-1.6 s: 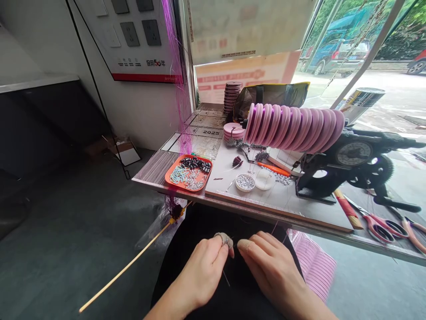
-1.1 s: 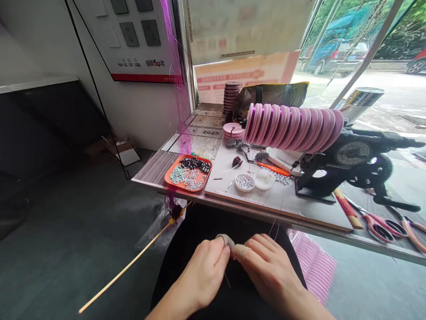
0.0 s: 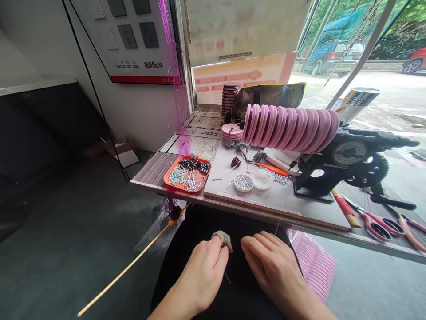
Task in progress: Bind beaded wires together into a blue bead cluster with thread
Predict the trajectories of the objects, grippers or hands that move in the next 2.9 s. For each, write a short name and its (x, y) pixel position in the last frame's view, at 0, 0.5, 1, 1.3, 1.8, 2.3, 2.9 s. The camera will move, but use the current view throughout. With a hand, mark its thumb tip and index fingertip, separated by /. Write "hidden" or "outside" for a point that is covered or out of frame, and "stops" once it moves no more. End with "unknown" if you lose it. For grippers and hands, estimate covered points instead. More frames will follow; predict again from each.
thin beaded wire: (227, 276) (228, 255) (229, 238) (227, 237) (226, 238) (228, 238) (230, 239)
left hand: (225, 245)/(232, 258) (224, 245)/(231, 254) (223, 240)/(226, 248) (223, 239)/(222, 253) (223, 236)/(222, 251) (226, 239)/(225, 253) (223, 241)/(225, 256)

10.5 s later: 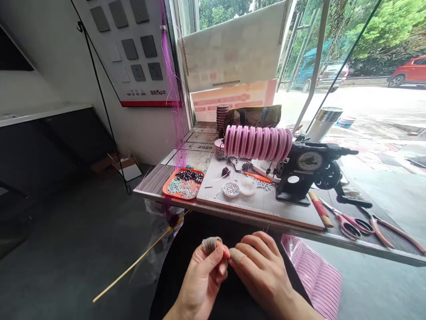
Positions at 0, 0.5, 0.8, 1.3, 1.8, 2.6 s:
left hand: (225, 247)/(223, 249) (221, 253)/(218, 248) (215, 244)/(215, 248) (215, 256)/(210, 259) (209, 236)/(211, 238) (208, 252)/(206, 254)
right hand: (234, 260)/(230, 262) (235, 240)/(232, 241) (224, 252)/(221, 255) (235, 233)/(233, 233) (224, 247)/(220, 250) (223, 263)/(214, 262)

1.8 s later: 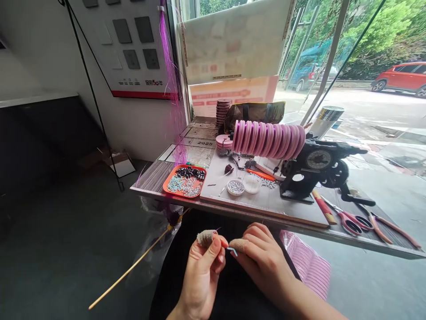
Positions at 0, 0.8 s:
left hand: (219, 237)/(220, 239) (218, 254)/(214, 255)
right hand: (235, 248)/(229, 251) (235, 265)/(223, 264)

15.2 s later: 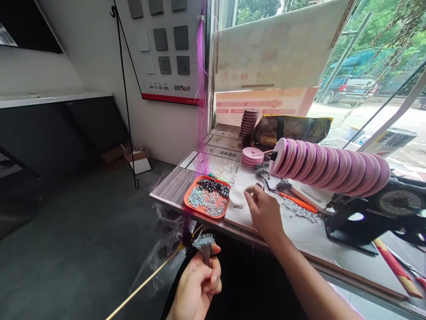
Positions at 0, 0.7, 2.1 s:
blue bead cluster on wires: (204, 244) (234, 268) (244, 282)
left hand: (216, 270)/(219, 251) (245, 275)/(245, 283) (260, 298)/(254, 300)
right hand: (246, 194)/(247, 199) (279, 315)/outside outside

